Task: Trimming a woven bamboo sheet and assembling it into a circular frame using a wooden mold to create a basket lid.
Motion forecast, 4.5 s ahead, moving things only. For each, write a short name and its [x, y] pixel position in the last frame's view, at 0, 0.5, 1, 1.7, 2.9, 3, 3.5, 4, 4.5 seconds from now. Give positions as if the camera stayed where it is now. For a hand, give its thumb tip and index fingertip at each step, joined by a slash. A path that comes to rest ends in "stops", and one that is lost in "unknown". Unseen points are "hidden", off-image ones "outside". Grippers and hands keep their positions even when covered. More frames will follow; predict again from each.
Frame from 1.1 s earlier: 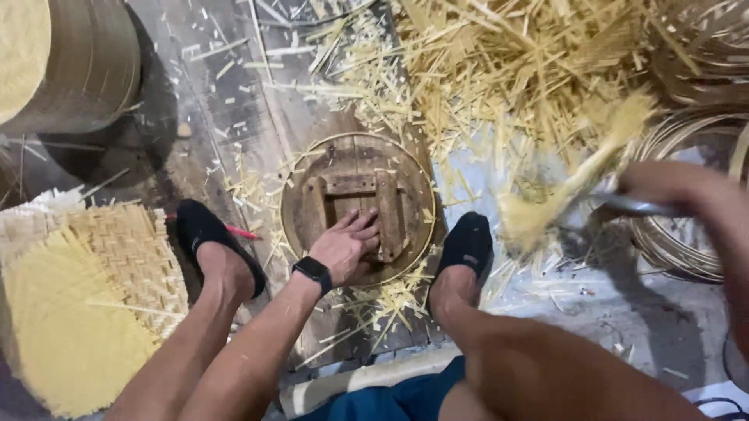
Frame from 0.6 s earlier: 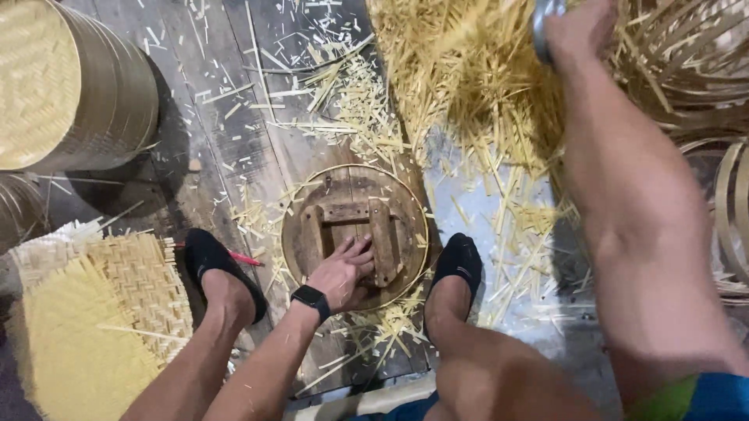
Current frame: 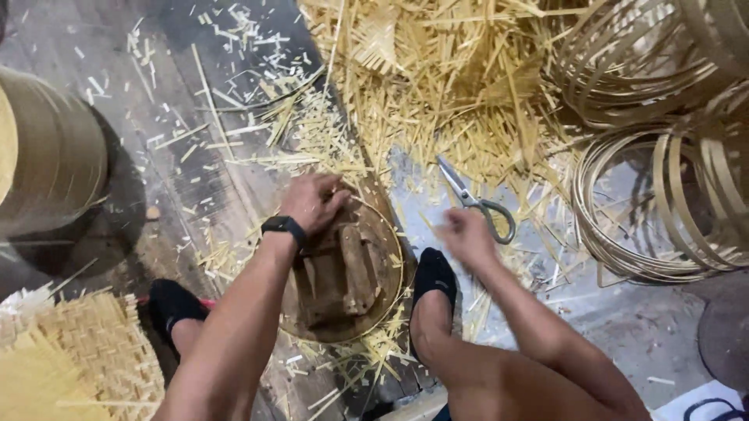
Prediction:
round wooden mold: [339, 269] [340, 271] [324, 267] [337, 223] [386, 227] [405, 243] [373, 229] [345, 217] [321, 206]
round woven bamboo basket lid: [342, 269] [343, 272] [324, 267] [336, 224] [311, 174] [278, 177] [296, 221] [309, 211] outside
left hand: [342, 189]/[337, 173] [363, 204]/[350, 195] [267, 227]/[263, 229] [280, 273]/[284, 277] [277, 239]/[251, 209] [220, 218]/[205, 208] [188, 200]/[193, 210] [378, 274]/[374, 235] [7, 191]/[23, 164]
right hand: [437, 229]/[445, 217] [384, 236]/[392, 235] [387, 262]/[392, 259] [397, 229]/[398, 222] [416, 196]/[380, 191] [417, 196]/[382, 191] [406, 245]/[394, 250] [407, 257]/[406, 252] [405, 242]/[406, 240]

